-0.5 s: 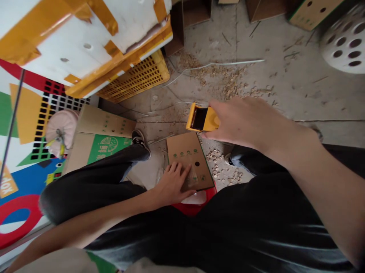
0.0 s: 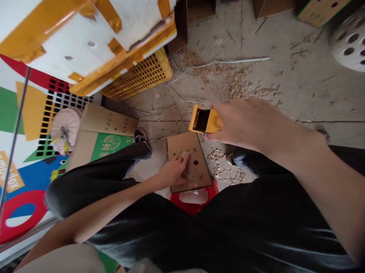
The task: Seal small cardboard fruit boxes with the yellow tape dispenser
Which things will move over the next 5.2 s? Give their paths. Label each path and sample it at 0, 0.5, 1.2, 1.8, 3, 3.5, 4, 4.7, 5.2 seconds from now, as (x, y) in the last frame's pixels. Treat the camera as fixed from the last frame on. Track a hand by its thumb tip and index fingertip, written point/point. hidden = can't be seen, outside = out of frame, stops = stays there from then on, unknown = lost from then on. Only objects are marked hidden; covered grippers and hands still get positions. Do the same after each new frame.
yellow tape dispenser: (205, 120) (205, 120) (205, 121) (204, 123) (204, 124) (203, 128) stops
right hand: (209, 132)/(220, 116) (209, 134)/(219, 117) (209, 133)/(219, 117) (208, 136)/(218, 120) (207, 137)/(218, 121) (208, 140)/(217, 125) (205, 141)/(215, 126) (205, 140)/(215, 124) (206, 142)/(214, 128)

